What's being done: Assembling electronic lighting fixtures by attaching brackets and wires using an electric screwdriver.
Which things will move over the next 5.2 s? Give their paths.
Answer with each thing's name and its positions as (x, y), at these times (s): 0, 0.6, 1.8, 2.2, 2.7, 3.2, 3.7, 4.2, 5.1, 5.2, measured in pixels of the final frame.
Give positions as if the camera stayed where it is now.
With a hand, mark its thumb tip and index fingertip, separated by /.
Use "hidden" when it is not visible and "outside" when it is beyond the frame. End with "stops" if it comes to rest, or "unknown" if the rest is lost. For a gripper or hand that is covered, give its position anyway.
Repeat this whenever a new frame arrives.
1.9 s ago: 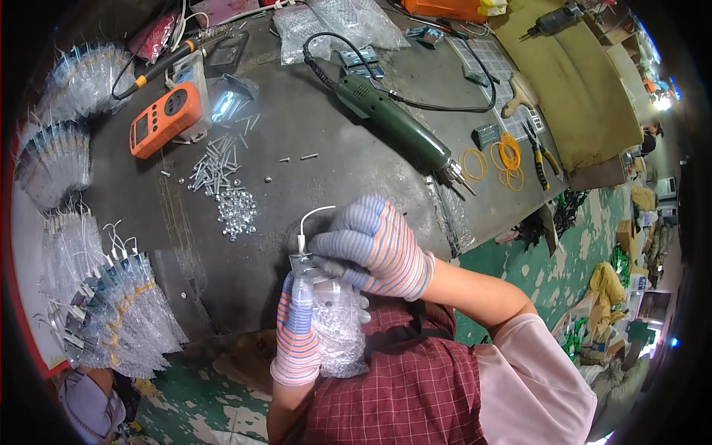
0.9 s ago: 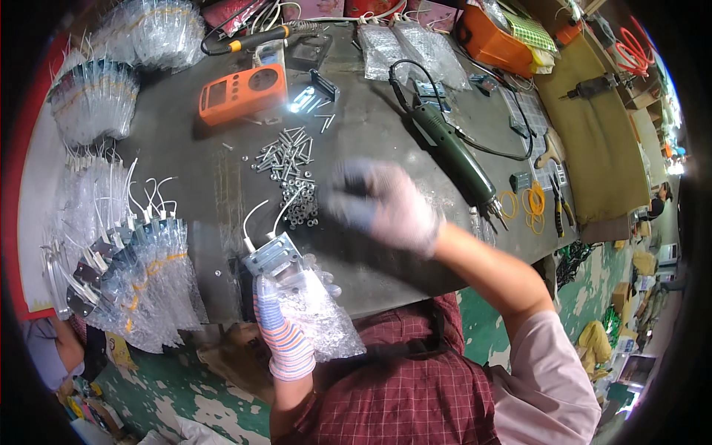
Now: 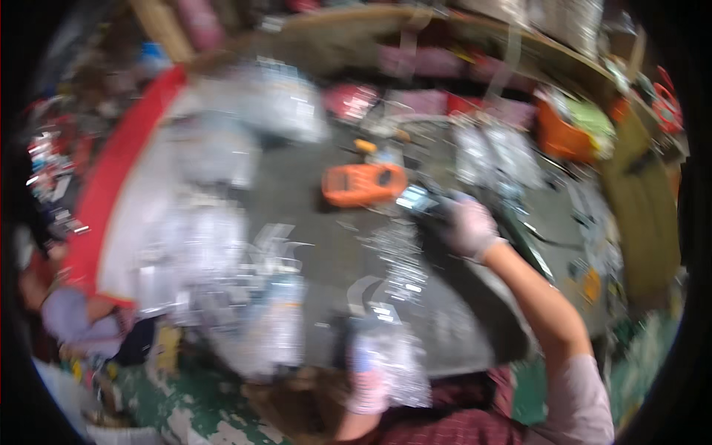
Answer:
bubble-wrapped metal fixture with white wires: (396, 356) (399, 346) (445, 331) (451, 336) (444, 341) (442, 330) (439, 318) (445, 318) (484, 343) (515, 345)
left hand: (368, 357)/(393, 331) (378, 330)/(398, 315) (433, 332)/(425, 313) (447, 336)/(445, 319) (444, 342)/(444, 328) (445, 342)/(446, 329) (442, 342)/(441, 319) (454, 348)/(455, 323) (481, 350)/(470, 321) (494, 346)/(488, 316)
right hand: (434, 222)/(438, 211) (447, 233)/(450, 218) (460, 345)/(462, 337) (461, 344)/(458, 334) (444, 339)/(448, 329) (438, 341)/(448, 330) (441, 337)/(446, 331) (452, 332)/(454, 327) (478, 359)/(493, 317) (509, 355)/(522, 310)

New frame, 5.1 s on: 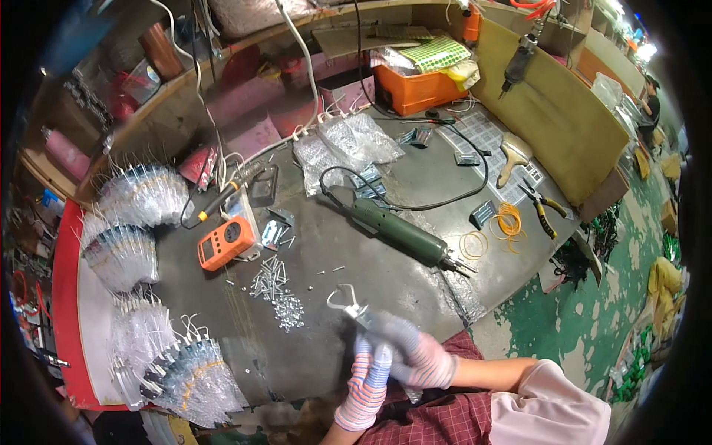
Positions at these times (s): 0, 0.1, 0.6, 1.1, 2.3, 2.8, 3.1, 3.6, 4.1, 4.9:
bubble-wrapped metal fixture with white wires: (384, 345) (416, 336) (442, 327) (465, 323) (403, 359) (396, 354) (395, 369) stops
green electric screwdriver: (402, 234) (402, 234) (402, 234) (402, 234) (402, 234) (402, 234) (402, 234) (418, 214) (475, 304) (472, 304)
metal angle bracket: (373, 189) (373, 189) (373, 189) (376, 169) (370, 336) (368, 335) (373, 340) stops
long silver screw: hidden hidden hidden hidden hidden (376, 316) (382, 324) (381, 325) (385, 331) (384, 331)
left hand: (383, 352)/(367, 326) (387, 348)/(378, 317) (304, 218)/(306, 198) (369, 181)/(365, 174) (358, 339)/(349, 337) (373, 350)/(359, 342) (378, 351)/(370, 345) (377, 352)/(371, 346) stops
right hand: (383, 362)/(371, 321) (414, 348)/(407, 300) (450, 344)/(440, 284) (470, 337)/(464, 282) (411, 372)/(392, 325) (396, 380)/(388, 329) (405, 359)/(393, 328) (420, 233)/(416, 201) (493, 284)/(475, 269) (489, 289)/(476, 271)

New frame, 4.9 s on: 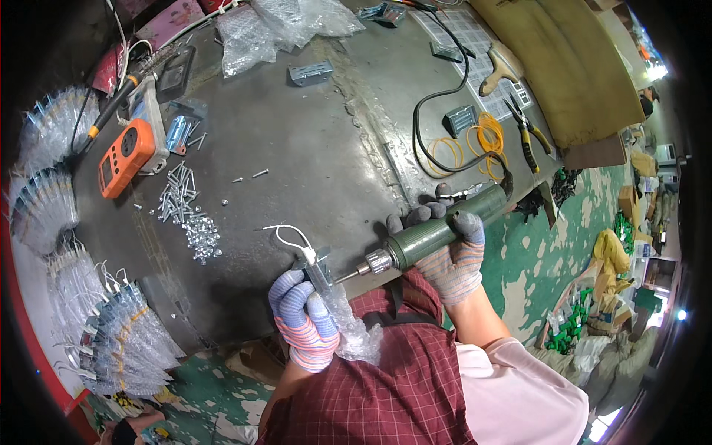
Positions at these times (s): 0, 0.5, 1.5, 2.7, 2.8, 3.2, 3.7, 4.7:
long silver screw: (323, 257) hidden hidden hidden hidden hidden hidden (340, 264)
left hand: (318, 293)/(309, 283) (249, 279)/(237, 271) (300, 299)/(296, 290) (330, 294)/(324, 285) (330, 293)/(325, 284) (331, 301)/(320, 284) (319, 303)/(308, 293) (312, 301)/(302, 293)
right hand: (463, 217)/(447, 188) (476, 212)/(450, 180) (475, 216)/(451, 178) (480, 219)/(458, 180) (481, 219)/(459, 182) (473, 214)/(460, 196) (471, 219)/(454, 179) (467, 228)/(456, 186)

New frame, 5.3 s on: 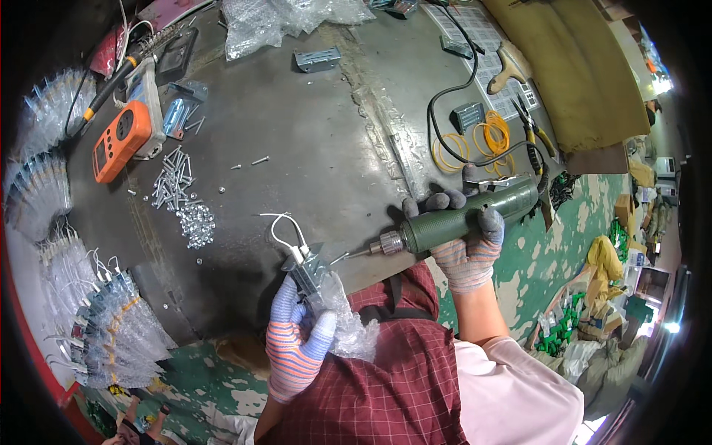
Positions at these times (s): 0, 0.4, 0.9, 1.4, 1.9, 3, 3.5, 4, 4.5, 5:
bubble-wrapped metal fixture with white wires: (334, 309) (331, 308) (329, 309) (327, 308) (354, 271) (346, 259) (310, 263) (285, 237) (275, 234) (288, 242)
green electric screwdriver: (462, 219) (500, 163) (422, 157) stops
left hand: (331, 318)/(295, 269) (327, 320)/(297, 270) (324, 326)/(293, 271) (328, 321)/(295, 273) (352, 283)/(312, 244) (350, 255)/(315, 234) (338, 277)/(307, 259) (312, 271)/(279, 245) (310, 275)/(269, 243) (317, 289)/(274, 257)
right hand: (491, 214)/(470, 166) (496, 181)/(488, 136) (371, 252)/(361, 229) (349, 267)/(342, 251) (368, 242)/(360, 231) (352, 238)/(345, 218) (337, 261)/(320, 252) (338, 243)/(324, 227) (324, 256)/(314, 242) (313, 251)/(313, 235)

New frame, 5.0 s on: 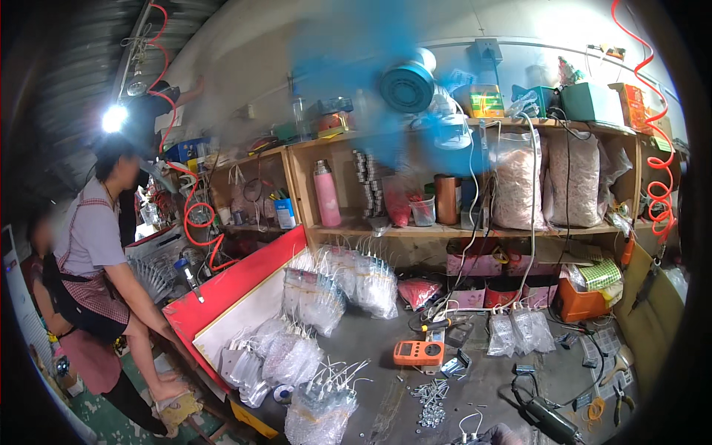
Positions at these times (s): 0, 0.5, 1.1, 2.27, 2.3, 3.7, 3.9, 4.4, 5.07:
bubble-wrapped metal fixture with white wires: (473, 441) (492, 439) (486, 442) (489, 439) (488, 439) (492, 440) (488, 435) (490, 432) (483, 435)
green electric screwdriver: (551, 423) (551, 423) (551, 423) (551, 423) (551, 423) (547, 415) (546, 415) (543, 415) (571, 401)
left hand: outside outside/(487, 440) outside outside outside outside outside stops
right hand: outside/(486, 442) outside/(502, 438) outside outside outside (544, 430)/(561, 408) (538, 431)/(557, 409) (539, 429)/(556, 411) (567, 404)/(563, 395)

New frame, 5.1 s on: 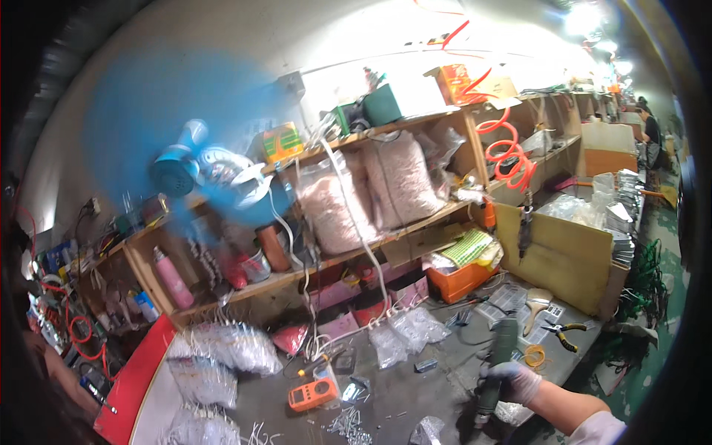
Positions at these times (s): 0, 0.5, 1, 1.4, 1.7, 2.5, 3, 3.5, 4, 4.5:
bubble-wrapped metal fixture with white wires: (427, 433) (441, 438) (435, 434) (441, 433) outside (433, 444) stops
green electric screwdriver: (496, 369) (510, 400) (507, 401) (514, 400) (518, 407) (511, 415) stops
right hand: (491, 375)/(483, 369) (524, 380)/(514, 378) (520, 385)/(507, 378) (523, 384)/(512, 379) (534, 385)/(523, 388) (531, 399)/(517, 393) (527, 402)/(517, 394) (530, 399)/(517, 391) (531, 398)/(518, 391) (533, 397)/(520, 401)

